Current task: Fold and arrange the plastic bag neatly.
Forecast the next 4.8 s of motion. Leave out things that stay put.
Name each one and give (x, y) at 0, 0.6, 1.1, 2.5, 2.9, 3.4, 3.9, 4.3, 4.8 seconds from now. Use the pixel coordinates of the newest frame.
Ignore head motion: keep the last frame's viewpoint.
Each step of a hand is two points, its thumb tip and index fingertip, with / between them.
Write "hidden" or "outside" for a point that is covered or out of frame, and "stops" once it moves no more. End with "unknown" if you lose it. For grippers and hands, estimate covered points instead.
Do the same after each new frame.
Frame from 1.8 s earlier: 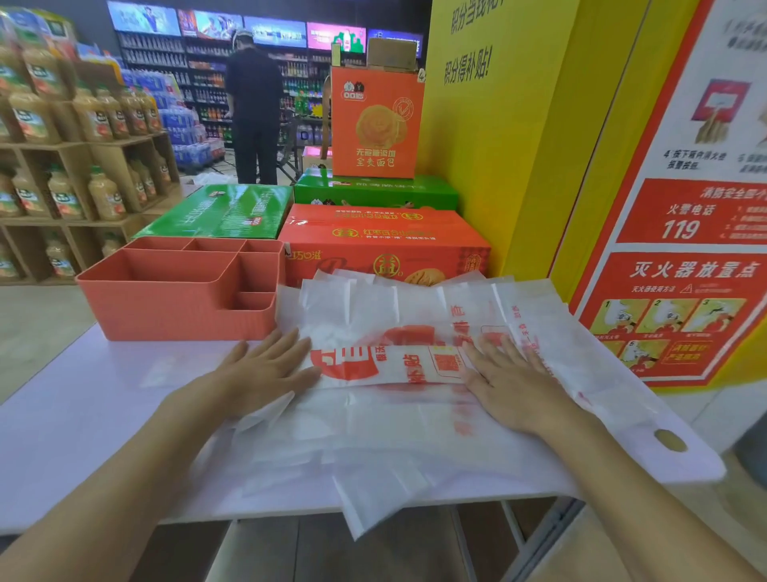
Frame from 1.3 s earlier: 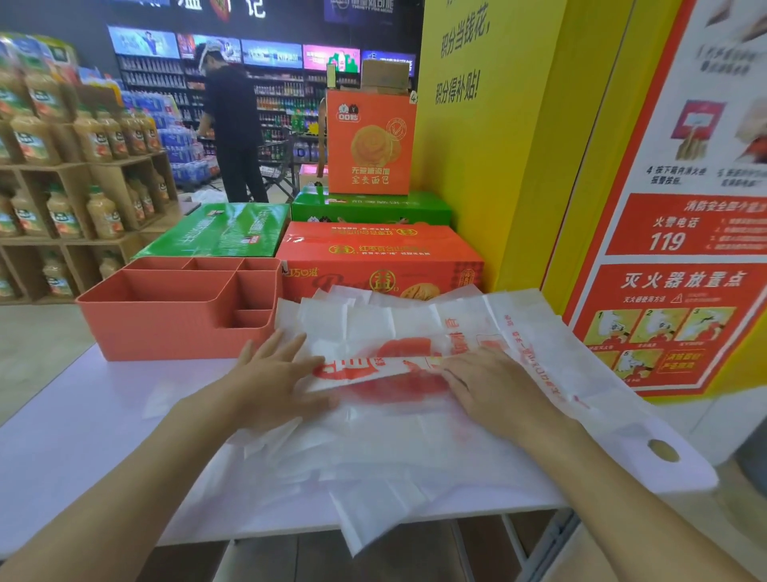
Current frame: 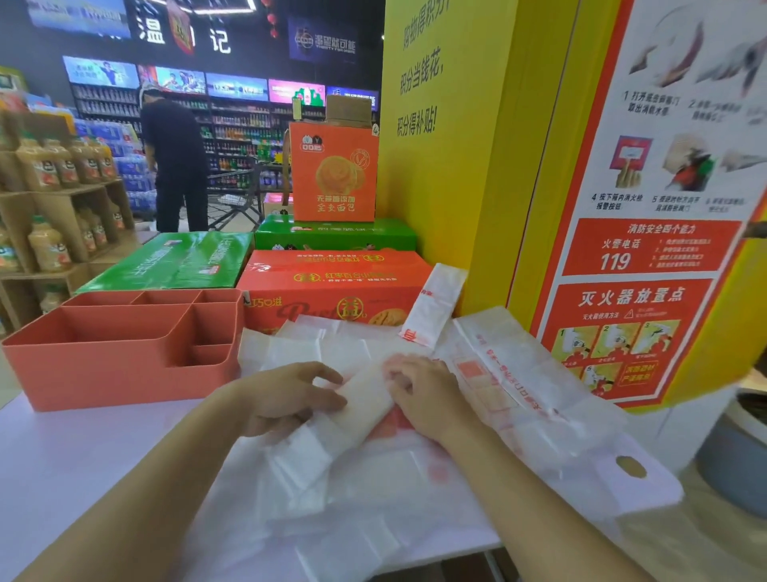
white plastic bag with red print: (383, 374) (375, 367) (388, 361) (394, 360) (394, 360) (394, 362) (386, 353) (378, 358) (378, 352)
left hand: (343, 408)/(344, 390) (335, 394)/(349, 402) (332, 409)/(348, 405) (349, 383)/(347, 390) (352, 382)/(349, 393) (365, 395)/(378, 392) (356, 402)/(377, 384) (357, 416)/(372, 386) (366, 393)/(368, 388)
right hand: (396, 377)/(386, 366) (340, 444)/(344, 410) (363, 407)/(373, 393) (387, 387)/(392, 384) (401, 383)/(403, 384) (402, 400)/(387, 375) (380, 412)/(378, 401) (385, 419)/(370, 388) (395, 422)/(382, 394)

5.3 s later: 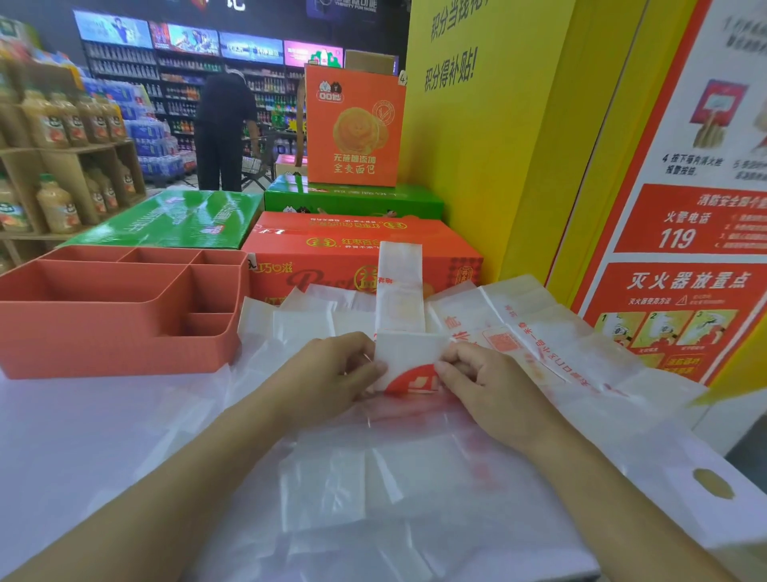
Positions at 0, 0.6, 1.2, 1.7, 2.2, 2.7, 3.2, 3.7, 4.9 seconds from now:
white plastic bag with red print: (404, 336) (411, 350) (417, 357) (411, 358) (411, 353) (411, 356) (413, 356) (413, 360) (404, 367)
left hand: (383, 361)/(370, 375) (376, 366)/(376, 363) (387, 373)/(399, 374) (399, 404)/(395, 368) (388, 366)/(379, 367) (378, 360)/(371, 374) (400, 381)/(402, 361) (387, 360)/(396, 357) (377, 355)/(368, 372)
right hand: (439, 364)/(434, 379) (430, 376)/(428, 356) (432, 382)/(419, 369) (419, 408)/(415, 362) (442, 359)/(437, 365) (432, 371)/(432, 336) (425, 383)/(419, 361) (436, 388)/(420, 371) (425, 382)/(440, 382)

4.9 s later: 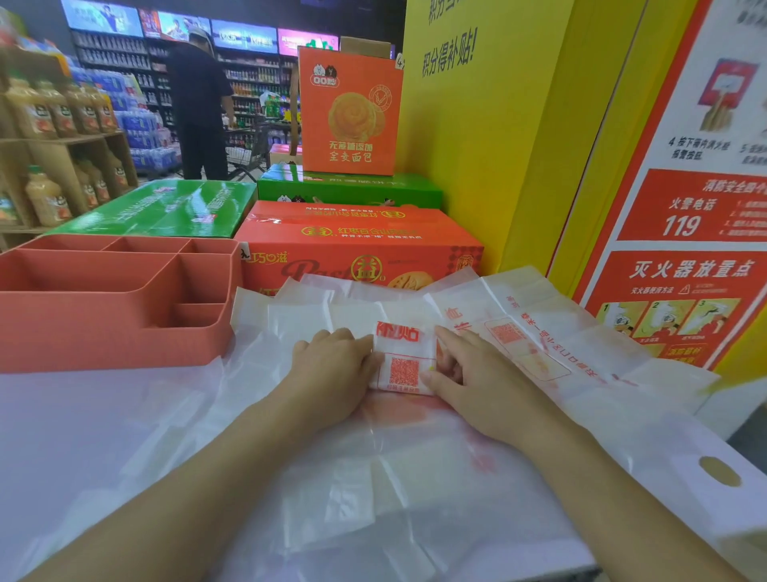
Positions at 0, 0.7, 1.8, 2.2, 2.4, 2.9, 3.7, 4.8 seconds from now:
white plastic bag with red print: (404, 358) (407, 370) (384, 315) (355, 295) (350, 312) (306, 281) (267, 292) hidden
white plastic bag with red print: (410, 413) (410, 413) (410, 413) (410, 413) (410, 413) (410, 413) (381, 395) (400, 388)
left hand: (376, 345)/(366, 363) (395, 363)/(403, 338) (364, 315)/(357, 325) (333, 310)/(340, 300) (329, 322)/(330, 291) (349, 369)/(329, 354) (334, 367)/(311, 365) (353, 392)/(339, 394)
right hand: (426, 374)/(441, 373) (424, 375)/(407, 339) (411, 318)/(411, 318) (401, 293)/(390, 313) (385, 317)/(382, 323) (335, 288)/(333, 291) (330, 298)/(330, 300) (411, 431)/(402, 380)

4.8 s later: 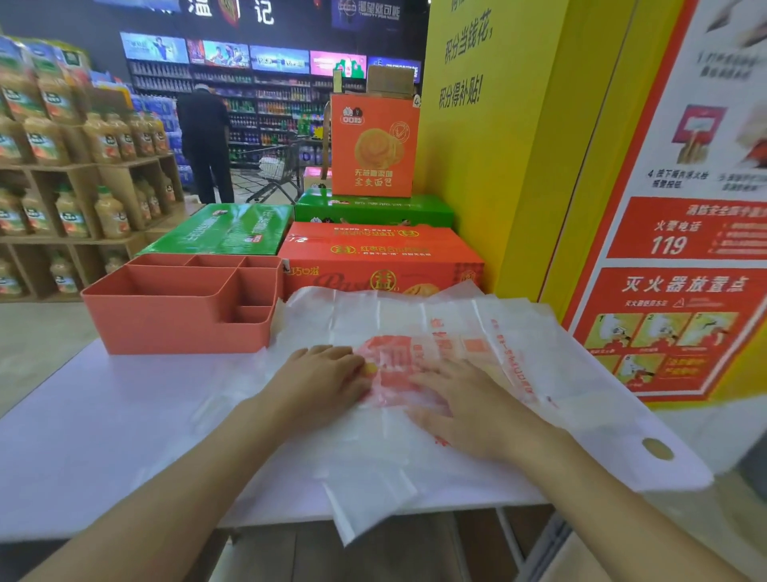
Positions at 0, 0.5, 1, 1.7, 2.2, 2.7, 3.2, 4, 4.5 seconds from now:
left hand: (367, 375)/(357, 378) (278, 362)/(286, 342) (407, 443)/(404, 418) (375, 420)/(389, 400) (294, 378)/(286, 392) (291, 380)/(268, 385) (396, 391)/(414, 367) (372, 397)/(372, 380) (318, 364)/(324, 373)
right hand: (408, 403)/(405, 368) (414, 416)/(412, 377) (412, 416)/(410, 375) (448, 434)/(433, 411) (498, 400)/(507, 412) (508, 392)/(535, 382) (437, 392)/(419, 355) (466, 398)/(442, 372) (493, 379)/(483, 387)

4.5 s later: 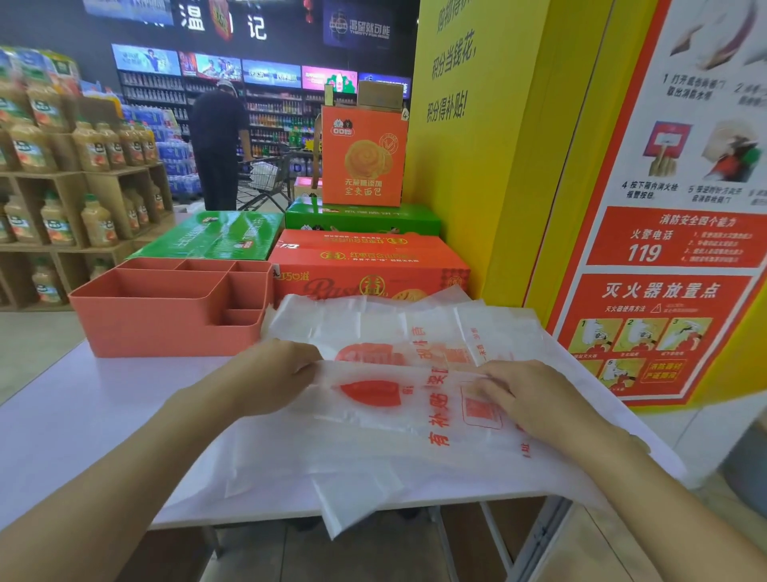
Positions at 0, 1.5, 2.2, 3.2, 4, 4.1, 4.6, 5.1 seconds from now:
white plastic bag with red print: (395, 364) (392, 363) (381, 370) (394, 369) (390, 366) (390, 364) (386, 357) (379, 365)
left hand: (307, 364)/(313, 374) (377, 384)/(381, 351) (352, 376)/(348, 348) (359, 374)/(369, 345) (343, 389)/(359, 355) (336, 386)/(352, 367) (328, 349)/(312, 359) (315, 369)/(326, 340)
right hand: (478, 378)/(468, 387) (425, 355)/(423, 330) (401, 402)/(401, 367) (428, 383)/(422, 351) (438, 387)/(416, 354) (448, 380)/(420, 361) (456, 361)/(469, 366) (451, 372)/(439, 344)

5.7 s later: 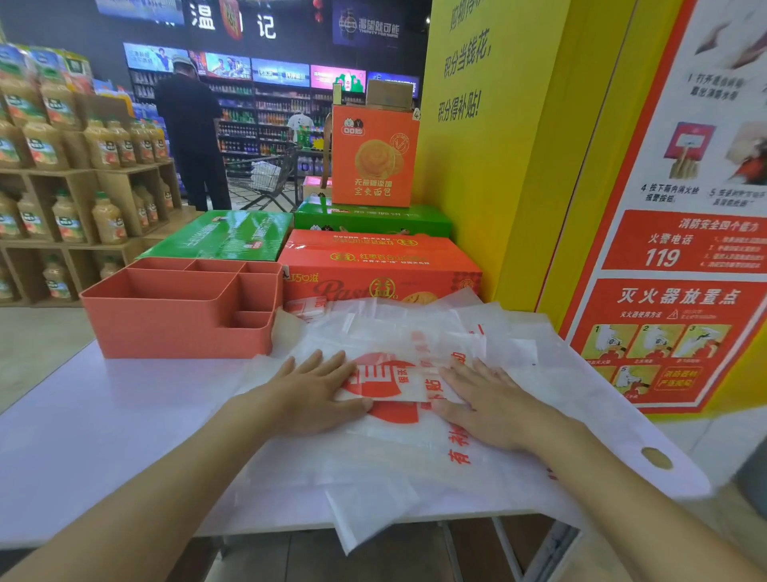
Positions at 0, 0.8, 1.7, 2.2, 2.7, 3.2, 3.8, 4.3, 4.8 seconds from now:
white plastic bag with red print: (395, 374) (415, 348) (414, 367) (408, 362) (401, 367) (418, 365) (423, 356) (432, 353) (437, 355)
left hand: (373, 401)/(356, 357) (350, 341)/(341, 343) (358, 398)/(356, 378) (351, 396)/(357, 390) (327, 399)/(358, 392) (362, 394)/(349, 397) (357, 347)/(370, 363) (388, 368)/(387, 359) (392, 380)/(418, 365)
right hand: (434, 402)/(439, 363) (502, 314)/(505, 334) (416, 388)/(408, 380) (382, 383)/(378, 372) (391, 389)/(383, 374) (399, 397)/(384, 382) (393, 384)/(413, 410) (421, 381)/(429, 384) (423, 386)/(417, 361)

